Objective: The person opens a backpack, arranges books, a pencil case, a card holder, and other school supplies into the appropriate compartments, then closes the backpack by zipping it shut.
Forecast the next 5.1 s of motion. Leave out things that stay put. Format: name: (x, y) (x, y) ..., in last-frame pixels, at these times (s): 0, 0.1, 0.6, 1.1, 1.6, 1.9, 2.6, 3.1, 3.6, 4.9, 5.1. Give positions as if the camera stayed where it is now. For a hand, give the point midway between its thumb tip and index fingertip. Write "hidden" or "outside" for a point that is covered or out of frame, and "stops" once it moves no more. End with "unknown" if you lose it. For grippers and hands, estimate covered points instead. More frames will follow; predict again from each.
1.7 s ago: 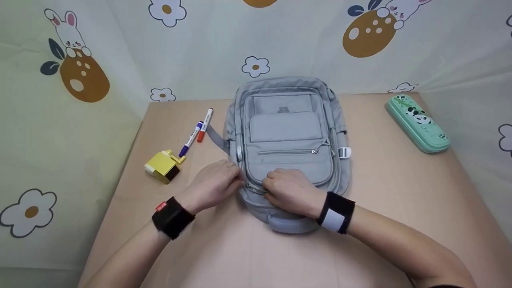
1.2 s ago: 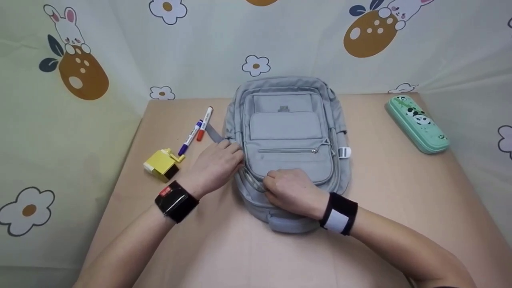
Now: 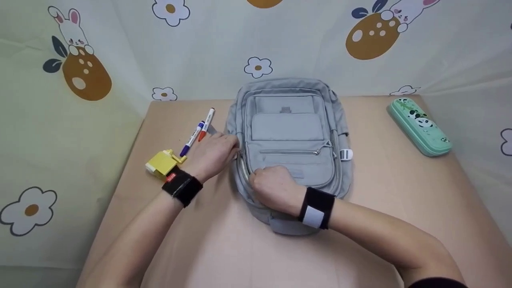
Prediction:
green panda pencil case: (420, 126) (420, 126) (420, 126) (420, 126) (420, 126) (420, 126) (420, 126) (418, 124) (411, 128) (327, 161) (322, 152)
left hand: (235, 151) (235, 145) (233, 133) (247, 146) (261, 173) (258, 160) (254, 136) (252, 120) (253, 119) stops
right hand: (253, 188) (253, 189) (255, 192) (292, 196) (296, 176) (299, 166) (394, 129) (419, 137) (413, 145) (333, 176) (317, 163)

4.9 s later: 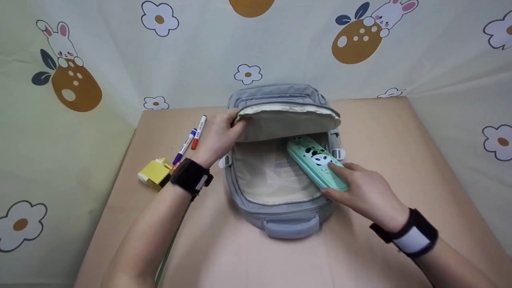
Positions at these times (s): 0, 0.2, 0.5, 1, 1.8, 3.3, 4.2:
green panda pencil case: (318, 163) (313, 155) (305, 149) (308, 153) stops
yellow pencil sharpener: (155, 173) (155, 173) (155, 173) (155, 173) (155, 173) (160, 172) (277, 168)
left hand: (245, 123) (246, 122) (245, 124) (243, 126) (245, 133) (161, 179) (275, 170)
right hand: (324, 178) (309, 166) (299, 162) (321, 151) (313, 124) stops

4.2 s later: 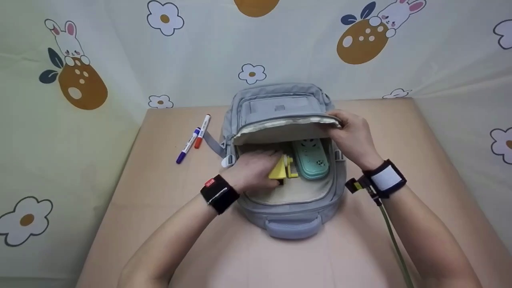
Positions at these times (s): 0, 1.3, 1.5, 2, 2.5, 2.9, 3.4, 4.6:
yellow pencil sharpener: (280, 168) (283, 158) hidden hidden hidden hidden hidden hidden
left hand: (278, 170) (278, 153) (274, 159) (275, 191) (267, 204) (266, 203) (254, 175) (227, 142)
right hand: (318, 124) (319, 137) (320, 149) (318, 187) (315, 194) (312, 190) (264, 188) unknown

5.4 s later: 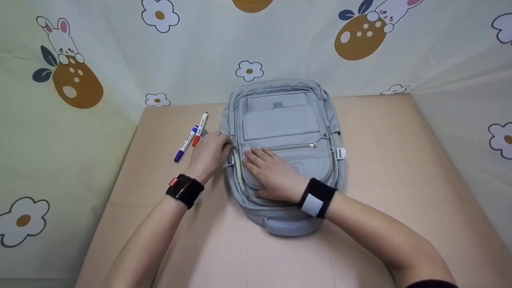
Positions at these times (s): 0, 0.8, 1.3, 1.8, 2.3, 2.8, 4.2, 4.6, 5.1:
left hand: (229, 147) (228, 157) (228, 160) (229, 175) (231, 184) (229, 185) (249, 205) (249, 207) (257, 209)

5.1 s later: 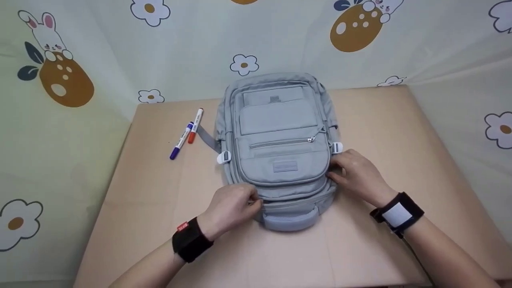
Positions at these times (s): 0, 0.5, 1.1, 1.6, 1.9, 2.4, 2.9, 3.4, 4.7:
left hand: (255, 205) (286, 202) (256, 193) (240, 191) (238, 188) (241, 187) (245, 188) (244, 188) (277, 196)
right hand: (325, 173) (324, 175) (324, 175) (325, 173) (321, 169) (276, 200) (279, 195) (310, 191) (315, 197)

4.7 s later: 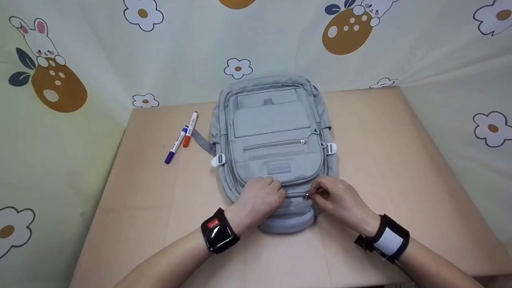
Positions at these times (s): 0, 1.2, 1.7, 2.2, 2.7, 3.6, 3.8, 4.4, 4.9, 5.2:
left hand: (272, 198) (281, 196) (307, 189) (308, 186) (307, 188) (308, 188) (306, 189) (293, 175) stops
right hand: (310, 198) (331, 167) (332, 165) (333, 156) (327, 132) (324, 121) (327, 124) (317, 136) (321, 136) (325, 144)

